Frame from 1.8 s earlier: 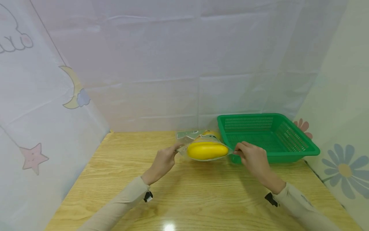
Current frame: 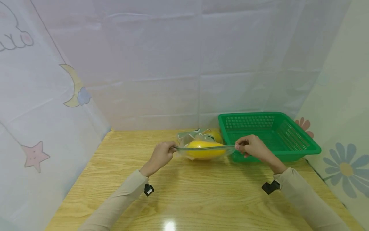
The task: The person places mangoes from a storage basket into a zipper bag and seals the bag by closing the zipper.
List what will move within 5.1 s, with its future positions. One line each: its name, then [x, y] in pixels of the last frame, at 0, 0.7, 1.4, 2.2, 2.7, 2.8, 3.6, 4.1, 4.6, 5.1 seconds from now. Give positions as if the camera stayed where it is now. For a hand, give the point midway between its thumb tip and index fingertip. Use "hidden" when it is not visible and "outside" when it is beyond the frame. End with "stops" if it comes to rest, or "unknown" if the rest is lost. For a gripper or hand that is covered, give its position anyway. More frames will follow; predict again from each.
left hand: [181, 150] [181, 148] [179, 146] [178, 145] stops
right hand: [239, 146] [240, 147] [239, 145] [239, 143] [221, 144] [219, 145] [195, 145] [183, 144] [180, 145] [179, 146]

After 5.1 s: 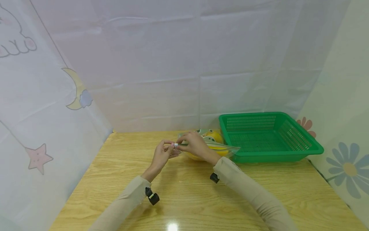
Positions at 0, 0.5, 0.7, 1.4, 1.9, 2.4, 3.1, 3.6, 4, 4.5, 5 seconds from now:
right hand: [180, 147] [180, 147] [180, 147] [183, 147] [184, 146] [184, 146] [188, 147] stops

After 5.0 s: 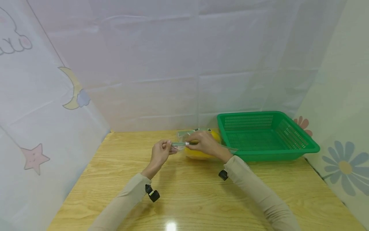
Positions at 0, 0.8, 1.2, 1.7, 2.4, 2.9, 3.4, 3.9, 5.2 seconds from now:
right hand: [189, 146] [196, 144] [199, 144] [203, 144] [208, 144] [207, 143] [209, 143] [215, 142] [227, 141]

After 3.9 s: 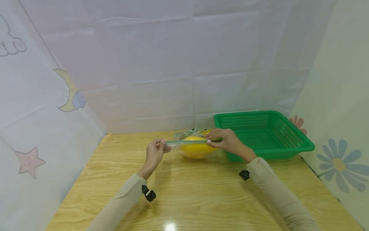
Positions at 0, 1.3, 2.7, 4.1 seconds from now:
right hand: [211, 142] [224, 141] [231, 145] unknown

